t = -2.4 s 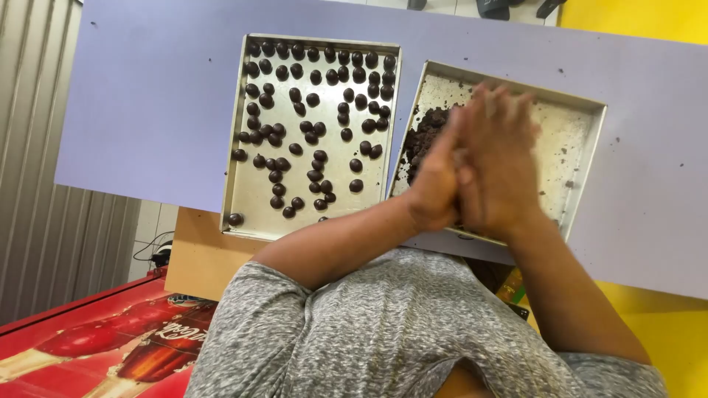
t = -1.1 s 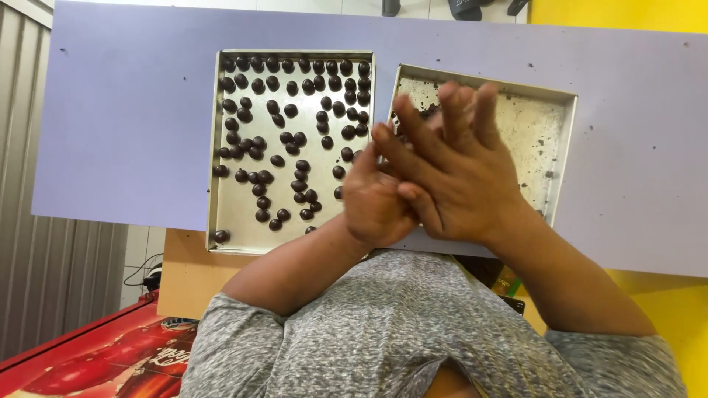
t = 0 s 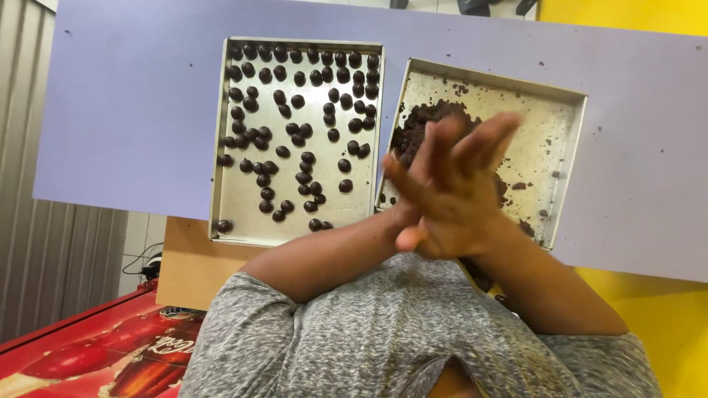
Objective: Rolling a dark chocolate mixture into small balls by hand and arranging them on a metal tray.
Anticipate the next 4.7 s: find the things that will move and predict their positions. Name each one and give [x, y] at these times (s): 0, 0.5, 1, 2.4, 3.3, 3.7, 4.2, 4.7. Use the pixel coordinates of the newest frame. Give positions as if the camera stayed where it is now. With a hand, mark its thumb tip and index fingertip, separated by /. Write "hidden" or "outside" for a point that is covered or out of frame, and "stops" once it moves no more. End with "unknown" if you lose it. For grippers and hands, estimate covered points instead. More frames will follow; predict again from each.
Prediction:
small dark chocolate ball: hidden hidden hidden [443, 126] [347, 104] [316, 97] stops
left hand: [478, 126]/[456, 128] [408, 134]/[431, 89] [480, 81]/[467, 74] [409, 100]/[450, 97] [317, 93]/[320, 86] [364, 126]/[360, 109] [423, 190]/[427, 174] [443, 213]/[447, 201]
right hand: [406, 210]/[412, 125] [395, 210]/[409, 108] [413, 200]/[433, 84] [446, 130]/[449, 121] [482, 160]/[485, 131] [467, 195]/[466, 159] [481, 192]/[484, 165] [492, 184]/[489, 178]

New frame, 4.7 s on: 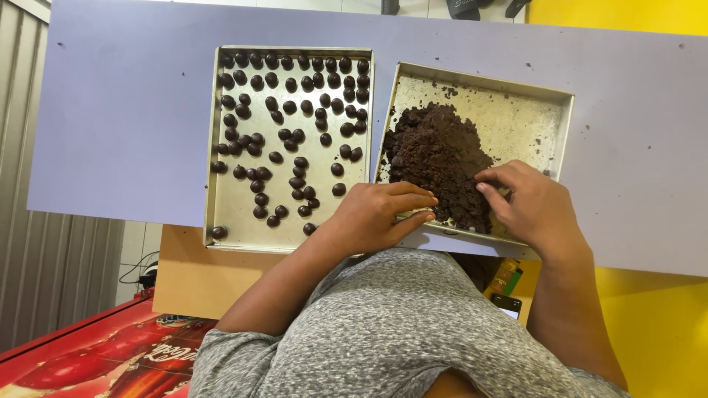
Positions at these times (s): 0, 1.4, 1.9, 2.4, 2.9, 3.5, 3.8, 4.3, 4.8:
left hand: [432, 217]/[437, 205] [432, 216]/[437, 207] [436, 219]/[442, 210] [440, 224]/[445, 214] [436, 223]/[443, 215] [437, 225]/[444, 217] [437, 229]/[443, 220] [439, 231]/[446, 221] [439, 236]/[445, 228]
right hand: [482, 187]/[479, 181] [477, 213]/[482, 184] [488, 206]/[488, 196] [489, 222]/[490, 201] [486, 216]/[487, 186] [487, 214]/[488, 194] [487, 213]/[489, 202] [483, 217]/[483, 213] [475, 222]/[487, 216]

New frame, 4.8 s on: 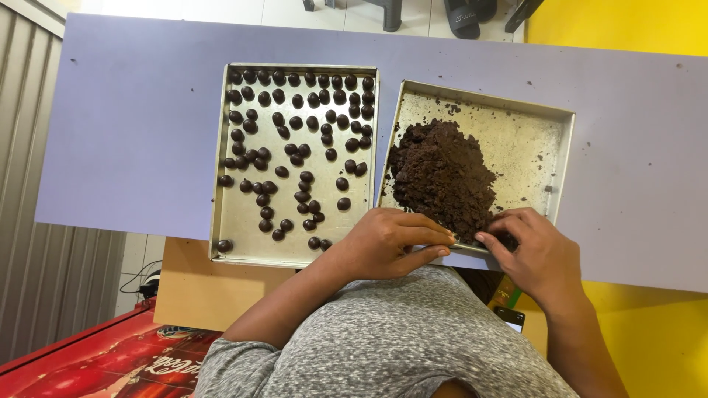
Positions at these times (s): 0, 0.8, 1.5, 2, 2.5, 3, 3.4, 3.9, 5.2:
small dark chocolate ball: [506, 240] [511, 239] [508, 242] [513, 236] [509, 233] [467, 214] hidden hidden hidden
left hand: [445, 254]/[451, 245] [440, 256]/[447, 246] [438, 255]/[446, 246] [447, 259]/[454, 250] [445, 262]/[454, 253] [458, 214]/[476, 196] [453, 174]/[477, 160] [458, 177]/[462, 161] [453, 179]/[454, 173]
right hand: [480, 237]/[491, 231] [494, 235]/[500, 224] [527, 249]/[506, 235] [556, 255]/[502, 243] [531, 248]/[506, 233] [475, 214]/[467, 196] [468, 182]/[470, 169] [481, 177]/[474, 174] [454, 182]/[459, 166]

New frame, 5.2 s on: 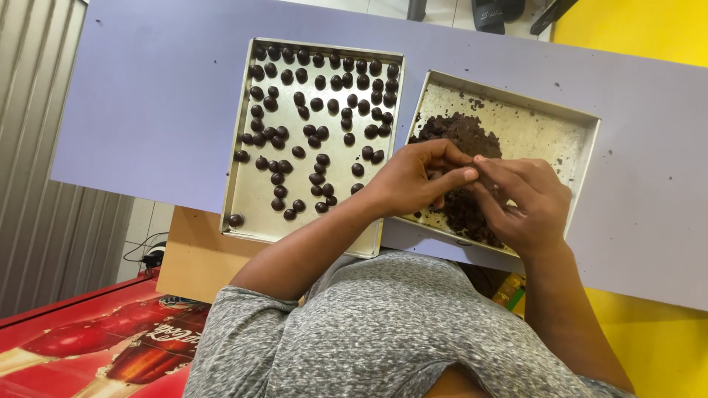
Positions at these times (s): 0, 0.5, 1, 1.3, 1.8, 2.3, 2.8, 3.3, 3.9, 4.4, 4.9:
small dark chocolate ball: hidden hidden hidden hidden hidden hidden hidden [427, 195] [417, 180] [418, 174] [420, 168]
left hand: [471, 174]/[472, 168] [424, 110]/[478, 115] [376, 100]/[445, 81] [387, 107]/[459, 99] [403, 108]/[481, 96] [377, 105]/[456, 91] [377, 108]/[459, 99] [385, 114]/[469, 111] [362, 113]/[436, 86] [384, 111]/[467, 92] [366, 111]/[453, 91]
right hand: [470, 177]/[478, 162] [438, 177]/[437, 155] [420, 227]/[423, 177] [427, 228]/[426, 175] [431, 230]/[428, 176] [430, 190]/[427, 183] [430, 202]/[425, 190] [420, 206]/[426, 193] [425, 228]/[426, 180] [424, 233]/[422, 178] [425, 193]/[419, 151]

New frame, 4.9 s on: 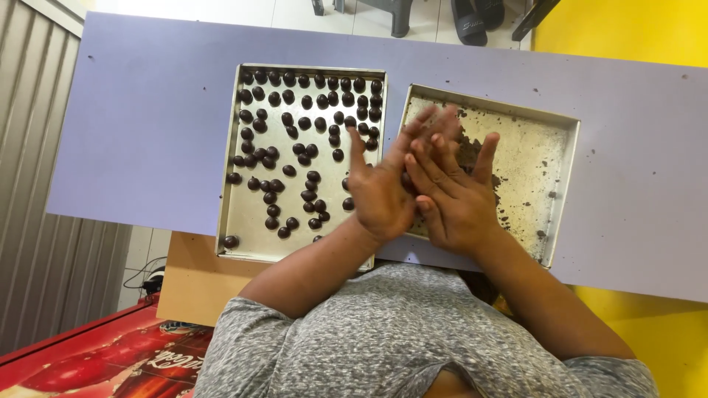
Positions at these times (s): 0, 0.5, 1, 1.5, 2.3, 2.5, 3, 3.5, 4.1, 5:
small dark chocolate ball: [408, 180] hidden hidden hidden hidden [399, 190] [393, 210] hidden hidden hidden
left hand: [352, 129]/[435, 104] [346, 119]/[429, 90] [356, 122]/[443, 98] [346, 121]/[424, 90] [359, 130]/[438, 108] [340, 127]/[418, 98] [352, 134]/[426, 107] [372, 150]/[448, 137] [412, 152]/[441, 161] [425, 195]/[432, 136]
right hand: [416, 205]/[406, 164] [407, 238]/[385, 204] [416, 223]/[398, 189] [414, 229]/[397, 200] [398, 243]/[380, 212] [415, 229]/[401, 197] [404, 256]/[388, 223] [412, 234]/[403, 196] [424, 246]/[404, 214] [537, 339]/[444, 292]

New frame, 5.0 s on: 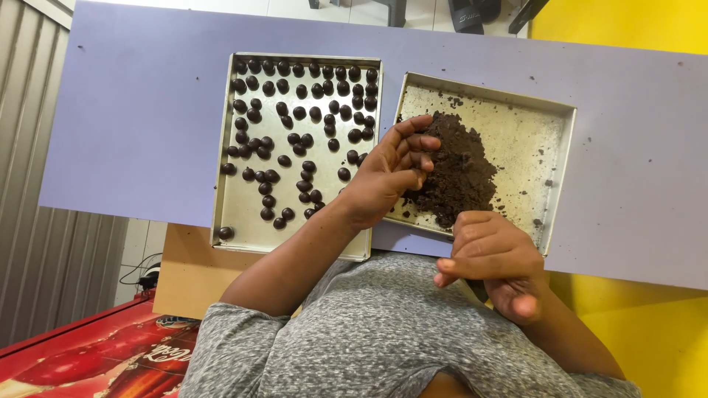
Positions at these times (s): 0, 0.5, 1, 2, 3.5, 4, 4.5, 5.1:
small dark chocolate ball: hidden hidden hidden hidden [459, 182] [477, 173] hidden hidden
left hand: [421, 182]/[427, 122] [437, 182]/[461, 155] [379, 151]/[378, 177] [305, 162]/[315, 155] [446, 179]/[446, 172] [452, 179]/[460, 166] [437, 114]/[478, 119] [401, 136]/[459, 91]
right hand: [531, 319]/[439, 276] [439, 229]/[473, 249] [439, 198]/[440, 186] [476, 181]/[481, 157] [449, 186]/[453, 170] [473, 175]/[476, 155] [442, 174]/[439, 154] [434, 188]/[426, 111]

